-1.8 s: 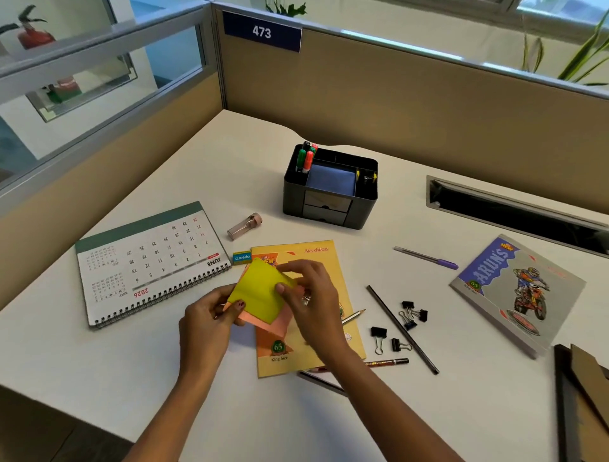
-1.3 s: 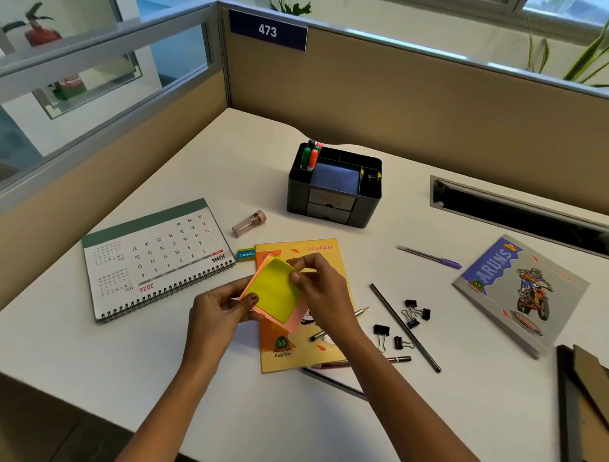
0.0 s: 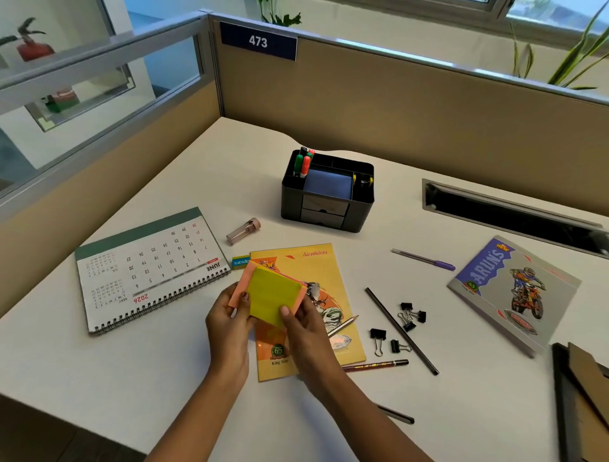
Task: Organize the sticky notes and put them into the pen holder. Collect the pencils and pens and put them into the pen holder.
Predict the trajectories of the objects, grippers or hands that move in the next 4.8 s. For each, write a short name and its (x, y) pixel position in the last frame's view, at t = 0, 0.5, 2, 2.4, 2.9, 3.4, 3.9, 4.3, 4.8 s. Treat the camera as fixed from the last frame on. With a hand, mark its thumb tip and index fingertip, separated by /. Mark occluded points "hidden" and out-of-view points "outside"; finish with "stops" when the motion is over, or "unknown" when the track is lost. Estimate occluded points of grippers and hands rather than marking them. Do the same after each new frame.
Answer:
yellow and pink sticky notes: (269, 294) (316, 248) (349, 164) (346, 166) (354, 168) stops
long black and grey pencil: (402, 331) (402, 331) (402, 331) (402, 331) (402, 331) (383, 307) (386, 300) (318, 295) (277, 305)
long black and grey pencil: (394, 413) (394, 413) (394, 413) (394, 413) (394, 413) (394, 413) (394, 413) (394, 413) (343, 395)
left hand: (246, 293)/(248, 279) (274, 275)/(276, 263) (303, 284)/(300, 257) (303, 284)/(299, 258) (301, 283)/(299, 261) (285, 278)/(293, 268) (356, 319)/(367, 305) (312, 310)/(326, 314) (276, 306)/(291, 311)
right hand: (279, 306)/(282, 287) (337, 250)/(331, 247) (355, 166)/(356, 154) (352, 164)/(354, 154) (372, 284)/(369, 274) (393, 315)/(396, 315) (383, 298)/(387, 300) (345, 308)/(346, 305) (364, 405)/(361, 396)

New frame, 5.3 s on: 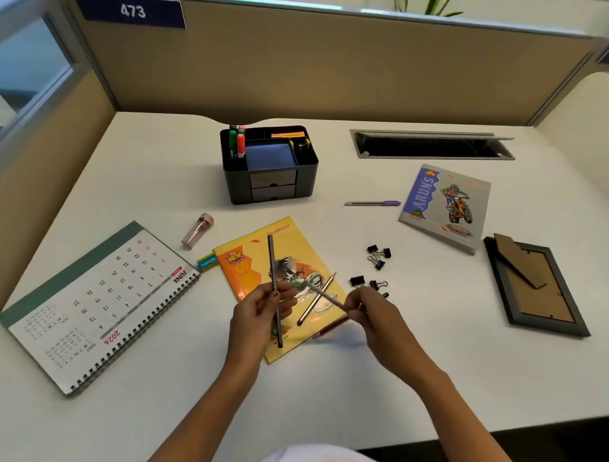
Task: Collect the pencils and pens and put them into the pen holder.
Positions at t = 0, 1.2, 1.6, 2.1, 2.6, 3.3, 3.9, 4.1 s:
long black and grey pencil: (275, 290) (271, 294) (291, 290) (291, 296) (264, 294) (268, 299) (299, 276) (286, 293)
long black and grey pencil: (338, 304) (279, 307) (298, 301) (300, 307) (274, 306) (279, 311) (293, 291) (291, 307)
red pencil with black end: (333, 326) (348, 324) (328, 284) (300, 295) (274, 294) (280, 303) (297, 295) (295, 294)
short striped pencil: (316, 299) (316, 299) (316, 299) (316, 299) (313, 305) (326, 303) (306, 297) (299, 291)
left hand: (275, 293)/(289, 286) (274, 294)/(279, 282) (293, 289)/(296, 280) (299, 292)/(289, 283) (271, 290)/(266, 281) (275, 294)/(272, 286) (299, 289)/(289, 273) (297, 290)/(292, 274)
right hand: (354, 308)/(347, 310) (384, 325)/(368, 319) (332, 296)/(331, 292) (306, 304)/(314, 307) (334, 300)/(314, 282) (357, 303)/(341, 298) (299, 284)/(306, 274) (291, 279)/(303, 258)

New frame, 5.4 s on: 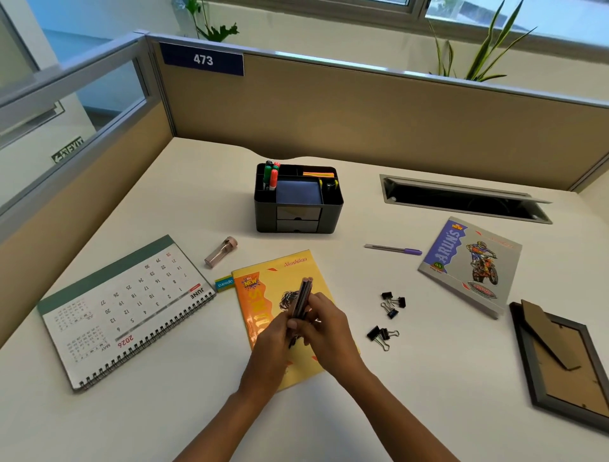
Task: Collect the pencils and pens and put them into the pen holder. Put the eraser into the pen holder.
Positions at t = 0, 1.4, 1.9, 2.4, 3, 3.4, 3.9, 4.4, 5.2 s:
long black and grey pencil: (298, 307) (275, 163) (259, 176) stops
long black and grey pencil: (301, 309) (277, 163) (260, 175) stops
red pencil with black end: (303, 310) (280, 164) (259, 183) (253, 184) stops
clear pink tube sharpener: (221, 252) (221, 252) (221, 252) (221, 252) (221, 253) (241, 220) (273, 183) (271, 189) (267, 198)
left hand: (294, 322)/(306, 307) (302, 287)/(291, 265) (303, 290)/(292, 266) (301, 289)/(291, 266) (295, 284)/(290, 276) (299, 287)/(291, 274) (298, 289)/(290, 265) (299, 289)/(291, 267) (282, 278)/(261, 259)
right hand: (291, 319)/(289, 307) (270, 170)/(271, 165) (256, 188)/(264, 180) (263, 187)/(266, 179) (239, 254)/(223, 240) (250, 222)/(250, 216) (276, 178)/(276, 168) (269, 201)/(266, 194) (229, 281)/(217, 273)

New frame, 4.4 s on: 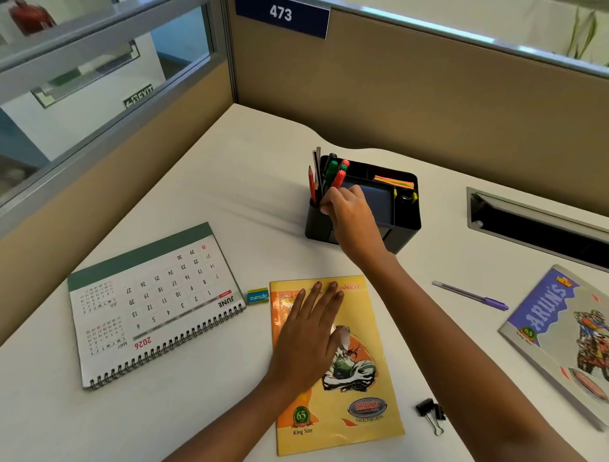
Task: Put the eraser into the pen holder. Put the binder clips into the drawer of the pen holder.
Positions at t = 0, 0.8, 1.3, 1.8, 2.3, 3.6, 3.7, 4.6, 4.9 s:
clear pink tube sharpener: (333, 198) (325, 208) (325, 208) hidden hidden hidden hidden hidden hidden
blue and green eraser: (257, 296) (257, 297) (327, 198) (328, 201) (328, 205) (335, 210) stops
large black binder clip: (425, 410) (425, 410) (425, 410) (425, 410) (425, 410) (426, 423) (432, 426) (417, 457) (399, 440)
left hand: (341, 325)/(336, 292) (326, 322)/(304, 281) (341, 324)/(337, 290) (342, 322)/(338, 292) (340, 324)/(336, 291) (325, 364)/(339, 347) (344, 374)/(356, 364) (411, 432)/(416, 430) (392, 414)/(401, 416)
right hand: (327, 208)/(325, 199) (262, 295)/(251, 282) (334, 207)/(327, 188) (334, 208)/(322, 197) (339, 211)/(331, 202) (431, 437)/(422, 407) (438, 440)/(425, 416) (422, 459)/(416, 444) (456, 435)/(453, 419)

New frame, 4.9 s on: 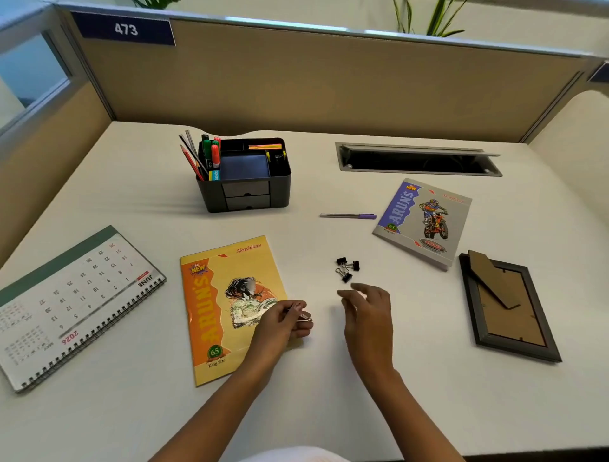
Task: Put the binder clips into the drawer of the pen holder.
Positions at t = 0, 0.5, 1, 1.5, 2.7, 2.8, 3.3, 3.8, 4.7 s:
black binder clip: (349, 302) (351, 301) (299, 318) hidden hidden hidden hidden hidden hidden
dark blue binder clip: (346, 277) (346, 277) (346, 277) (347, 276) (298, 312) hidden hidden hidden hidden
black binder clip: (355, 266) (355, 266) (355, 266) (355, 266) (355, 266) (355, 266) (348, 270) (337, 276) hidden
left hand: (298, 306)/(307, 306) (298, 304)/(309, 307) (296, 294)/(312, 310) (289, 293)/(306, 312) (296, 292)/(309, 302) (295, 292)/(307, 300) (294, 294)/(308, 299) (299, 299)/(308, 298) (291, 294)/(298, 299)
right hand: (347, 303)/(342, 293) (351, 306)/(350, 300) (305, 328)/(294, 308) (345, 280)/(348, 268) (318, 299)/(314, 295) (336, 283)/(330, 275) (358, 277)/(351, 273) (342, 287)/(332, 269) (341, 282)/(329, 255)

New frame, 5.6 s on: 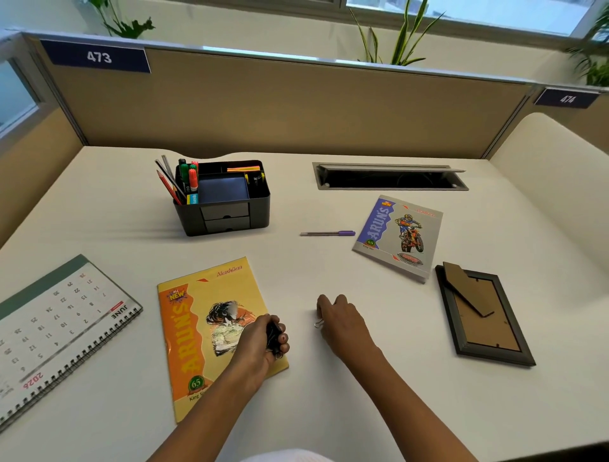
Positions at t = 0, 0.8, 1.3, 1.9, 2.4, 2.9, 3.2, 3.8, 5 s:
black binder clip: (320, 322) (277, 342) hidden hidden hidden hidden hidden hidden hidden
translucent grey drawer: (227, 225) (227, 225) (227, 225) (227, 225) (227, 225) (230, 224) (232, 226) (229, 236) (218, 244)
left hand: (273, 319)/(278, 323) (279, 323)/(290, 327) (272, 304)/(286, 309) (294, 305)/(306, 307) (233, 252)/(235, 240) (225, 249)/(224, 223) (223, 246)/(224, 224) (234, 261)/(228, 242) (240, 277)/(228, 253)
right hand: (337, 321)/(326, 308) (290, 341)/(279, 330) (292, 313)/(285, 315) unknown

